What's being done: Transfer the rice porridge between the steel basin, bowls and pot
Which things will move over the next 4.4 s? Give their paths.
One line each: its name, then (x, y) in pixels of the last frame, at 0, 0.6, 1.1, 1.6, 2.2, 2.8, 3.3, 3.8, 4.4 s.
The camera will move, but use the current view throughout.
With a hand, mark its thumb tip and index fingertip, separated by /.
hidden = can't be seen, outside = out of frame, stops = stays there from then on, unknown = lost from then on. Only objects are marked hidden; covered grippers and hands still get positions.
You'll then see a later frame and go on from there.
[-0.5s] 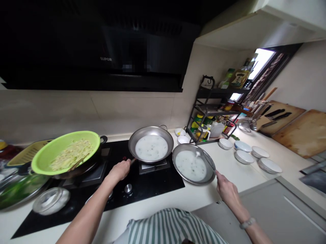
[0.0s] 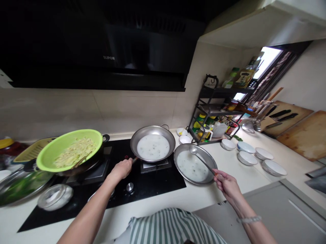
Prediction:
steel ladle: (205, 163) (171, 150) (169, 153) (173, 153) (200, 158) (213, 161) (189, 153) (167, 151) (170, 151)
right hand: (214, 175)/(213, 170) (179, 157)/(174, 156) (180, 157)/(177, 155) (185, 158)/(182, 155) (212, 166)/(209, 163) (223, 181)/(217, 171) (200, 162)/(197, 158) (174, 155)/(170, 154) (180, 156)/(178, 154)

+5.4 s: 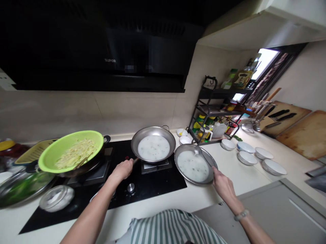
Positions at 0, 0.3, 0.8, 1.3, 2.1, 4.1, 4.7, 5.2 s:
steel ladle: (207, 161) (206, 157) (172, 150) (168, 152) (177, 151) (151, 144) (152, 147) (161, 144)
left hand: (130, 168)/(132, 164) (130, 168)/(132, 164) (130, 168)/(132, 165) (130, 168)/(132, 164) (129, 168)/(132, 164) (148, 149)/(148, 151) (147, 150)/(151, 150) (154, 148)/(157, 146)
right hand: (216, 177)/(211, 168) (214, 169)/(211, 163) (178, 155)/(174, 154) (178, 156)/(175, 153) (189, 157)/(186, 154) (186, 162)/(181, 157) (200, 168)/(198, 164) (207, 174)/(204, 170)

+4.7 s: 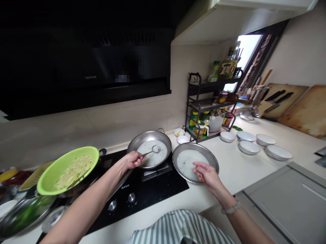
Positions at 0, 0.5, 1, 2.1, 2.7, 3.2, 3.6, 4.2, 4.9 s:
steel ladle: (147, 153) (153, 149) (176, 157) (143, 153) (144, 156) (148, 152) (165, 154) (180, 159) (148, 154)
left hand: (142, 157)/(145, 156) (147, 154)/(150, 151) (168, 163)/(171, 162) (136, 163)/(138, 163) (138, 160)/(139, 161) (141, 158)/(143, 157) (156, 161)/(160, 158) (166, 173)/(171, 170) (146, 159)/(145, 160)
right hand: (195, 167)/(194, 163) (204, 173)/(202, 169) (209, 175)/(206, 170) (209, 178)/(212, 181) stops

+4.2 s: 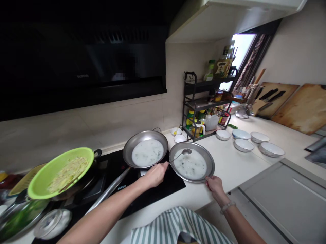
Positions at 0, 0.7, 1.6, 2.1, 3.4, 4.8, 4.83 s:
steel ladle: (176, 158) (144, 154) (143, 154) (151, 151) (153, 150) hidden hidden
left hand: (162, 173)/(168, 170) (142, 159)/(142, 160) (137, 159)/(140, 158) (143, 157)/(147, 156) (150, 158)/(149, 158) unknown

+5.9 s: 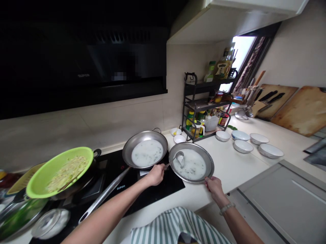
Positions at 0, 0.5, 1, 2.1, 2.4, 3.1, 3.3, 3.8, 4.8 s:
steel ladle: (172, 161) (161, 152) hidden (143, 156) (144, 155) (166, 160) (171, 163) (167, 156) (142, 158)
left hand: (164, 172)/(165, 173) (157, 163)/(157, 163) unknown

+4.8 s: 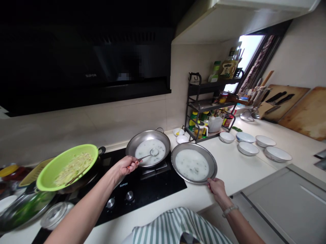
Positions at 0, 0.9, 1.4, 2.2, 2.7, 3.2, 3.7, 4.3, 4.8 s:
steel ladle: (145, 157) (145, 154) (146, 154) (158, 152) (173, 163) (168, 156) (139, 152) (143, 153) (143, 153)
left hand: (138, 162)/(140, 160) (139, 160)/(141, 158) (139, 161)/(142, 158) (150, 160)/(153, 157) (167, 175)/(169, 175) (161, 167)/(163, 163) (141, 159)/(138, 157) (139, 158)/(141, 155) (138, 159)/(138, 156)

